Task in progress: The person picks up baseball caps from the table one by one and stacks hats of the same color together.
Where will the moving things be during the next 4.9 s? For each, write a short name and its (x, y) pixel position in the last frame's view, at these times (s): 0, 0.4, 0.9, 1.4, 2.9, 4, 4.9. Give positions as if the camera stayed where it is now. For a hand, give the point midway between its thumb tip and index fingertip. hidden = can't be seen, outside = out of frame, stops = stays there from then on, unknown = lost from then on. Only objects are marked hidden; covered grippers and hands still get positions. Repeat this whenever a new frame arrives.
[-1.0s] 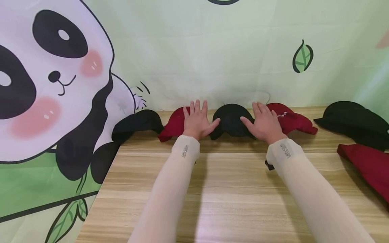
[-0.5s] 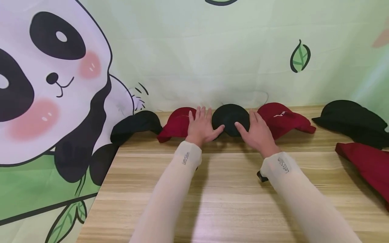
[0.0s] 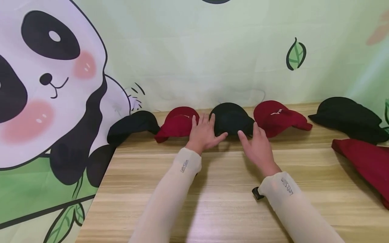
plain black baseball cap: (232, 119) (232, 119) (232, 119) (235, 116) (238, 114) (232, 146) (224, 175)
left hand: (216, 123) (221, 128) (225, 132) (228, 131) (220, 125) (208, 125) (197, 165)
right hand: (241, 127) (239, 134) (236, 131) (230, 126) (232, 116) (233, 134) (229, 159)

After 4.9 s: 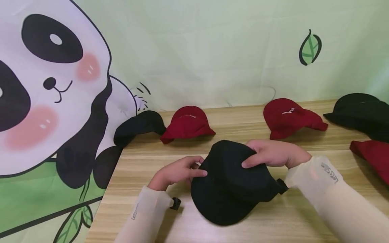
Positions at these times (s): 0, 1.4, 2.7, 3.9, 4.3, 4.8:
plain black baseball cap: (231, 181) (219, 203) stops
left hand: (203, 168) (194, 206) (189, 215) (188, 210) (189, 194) (198, 173)
right hand: (236, 164) (211, 170) (207, 169) (206, 151) (222, 137) (260, 117)

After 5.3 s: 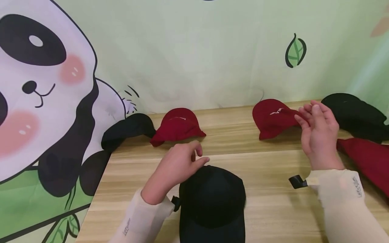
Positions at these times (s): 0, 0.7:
left hand: (202, 156) (220, 140)
right hand: (301, 105) (325, 113)

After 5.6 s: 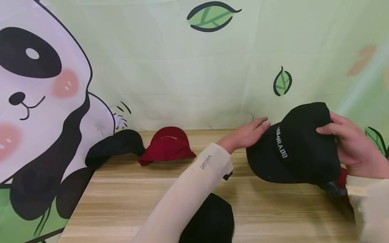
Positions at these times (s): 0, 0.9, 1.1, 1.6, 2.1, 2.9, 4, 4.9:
black COLORADO baseball cap: (296, 145) (282, 153) (278, 154) (268, 148) (256, 153) (229, 172) (205, 200) (198, 215)
left hand: (261, 120) (242, 139) (238, 140) (227, 143) (215, 149) (193, 165) (172, 196) (168, 217)
right hand: (301, 122) (292, 135) (290, 135) (283, 125) (268, 118) (235, 128) (203, 154) (192, 174)

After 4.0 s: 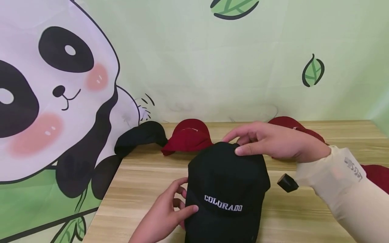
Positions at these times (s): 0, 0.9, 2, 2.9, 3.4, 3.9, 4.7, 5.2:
black COLORADO baseball cap: (227, 191) (220, 206) (221, 217) (220, 220) (221, 219) (220, 218) (220, 212) (220, 212)
left hand: (193, 186) (189, 206) (189, 218) (190, 229) (192, 228) (190, 226) (156, 169) (145, 150)
right hand: (225, 146) (213, 166) (213, 181) (209, 186) (210, 185) (211, 184) (210, 176) (207, 172)

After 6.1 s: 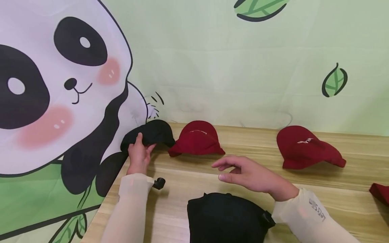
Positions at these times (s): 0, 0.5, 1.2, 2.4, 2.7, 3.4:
black cap with thin script: (148, 134) (145, 131) (161, 118) (212, 147) (221, 156) (235, 179)
left hand: (138, 135) (137, 124) (154, 106) (200, 126) (207, 139) (219, 159)
right hand: (212, 169) (214, 167) (214, 164) (234, 138) (237, 138) (244, 149)

